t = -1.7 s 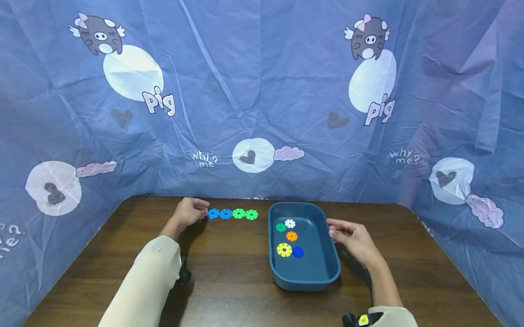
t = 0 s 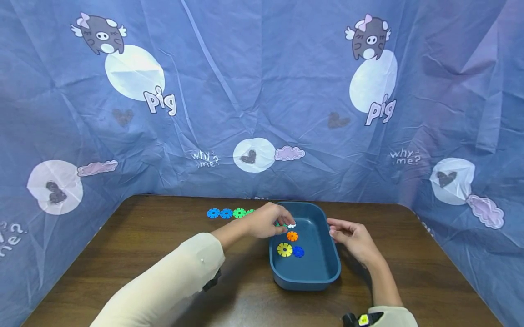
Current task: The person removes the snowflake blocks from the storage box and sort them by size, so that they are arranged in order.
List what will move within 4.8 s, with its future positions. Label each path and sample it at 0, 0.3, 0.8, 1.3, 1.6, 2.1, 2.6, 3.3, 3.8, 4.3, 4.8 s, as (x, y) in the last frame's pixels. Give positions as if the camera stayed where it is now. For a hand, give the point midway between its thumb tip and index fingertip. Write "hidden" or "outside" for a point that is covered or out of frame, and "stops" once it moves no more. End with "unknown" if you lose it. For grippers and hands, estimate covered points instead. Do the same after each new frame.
yellow snowflake block: (284, 250) (285, 250) (289, 249) (299, 248) (299, 248) (300, 246) (297, 246) (281, 213) (239, 198) (202, 203) (198, 211)
small dark blue snowflake block: (298, 252) (298, 252) (302, 252) (312, 254) stops
left hand: (287, 224) (290, 240) (295, 245) (301, 245) (299, 245) (299, 244) (297, 238) (279, 207) (238, 194) (202, 198) (197, 206)

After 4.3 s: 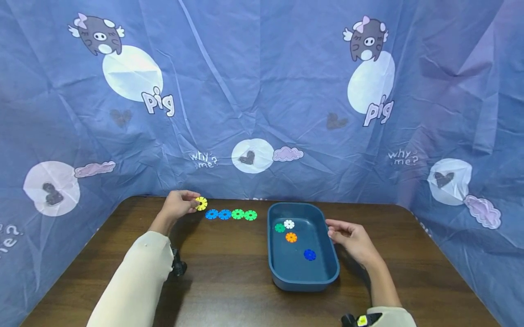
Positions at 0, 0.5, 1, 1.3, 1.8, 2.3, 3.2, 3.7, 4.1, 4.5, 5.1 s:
left hand: (200, 199) (196, 207) (198, 209) (196, 207) (203, 200) (237, 200) (290, 219) (306, 239) (309, 251) stops

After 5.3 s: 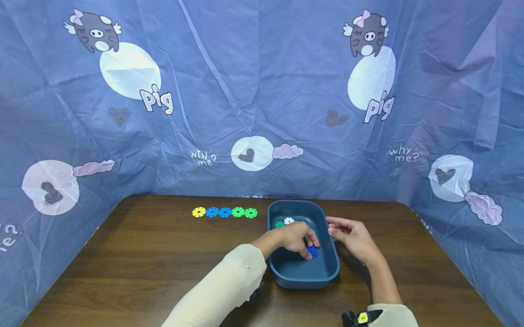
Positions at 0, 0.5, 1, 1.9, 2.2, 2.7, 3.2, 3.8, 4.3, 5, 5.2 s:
small dark blue snowflake block: (312, 252) (312, 249) (307, 232) (262, 200) (238, 197) (204, 200) (189, 206) (186, 211) stops
left hand: (310, 249) (309, 245) (303, 225) (258, 196) (236, 194) (203, 197) (188, 202) (186, 207) (184, 207) (189, 200) (201, 195)

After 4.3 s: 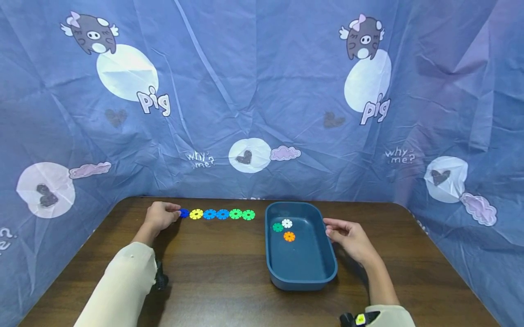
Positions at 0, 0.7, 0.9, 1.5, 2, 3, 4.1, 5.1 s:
small white snowflake block: (287, 223) (287, 223) (287, 223) (287, 223) (287, 223) hidden (298, 236) (301, 235)
small orange snowflake block: (289, 237) (289, 237) (289, 237) (289, 237) (289, 237) hidden (298, 248) (298, 249)
small dark green snowflake block: (278, 228) (278, 228) (278, 228) (278, 228) (278, 228) hidden (287, 242) (288, 242)
left hand: (182, 209) (186, 202) (198, 197) (245, 198) (282, 213) (303, 231) stops

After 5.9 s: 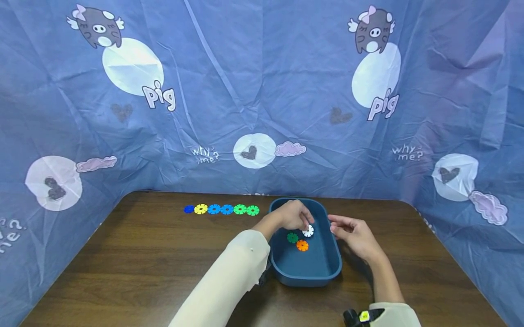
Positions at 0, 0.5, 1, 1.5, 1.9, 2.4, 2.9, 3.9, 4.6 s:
small white snowflake block: (308, 231) (298, 217) (272, 203) (232, 201) (200, 202) (177, 205) (179, 208) stops
left hand: (305, 223) (294, 211) (269, 198) (230, 196) (200, 196) (176, 202) (177, 204) (187, 196) (238, 196)

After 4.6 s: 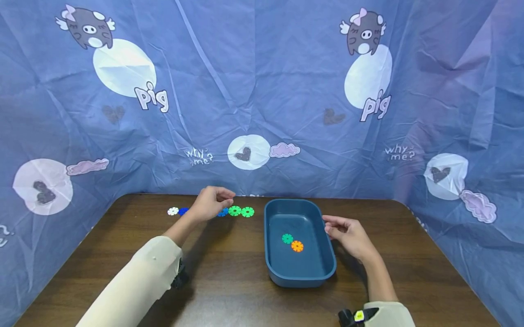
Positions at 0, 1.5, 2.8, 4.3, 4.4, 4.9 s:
small orange snowflake block: (297, 246) (298, 245) (301, 246) (279, 214) (271, 212) (233, 203)
left hand: (233, 197) (301, 243) (300, 241) (275, 209) (268, 207) (230, 199)

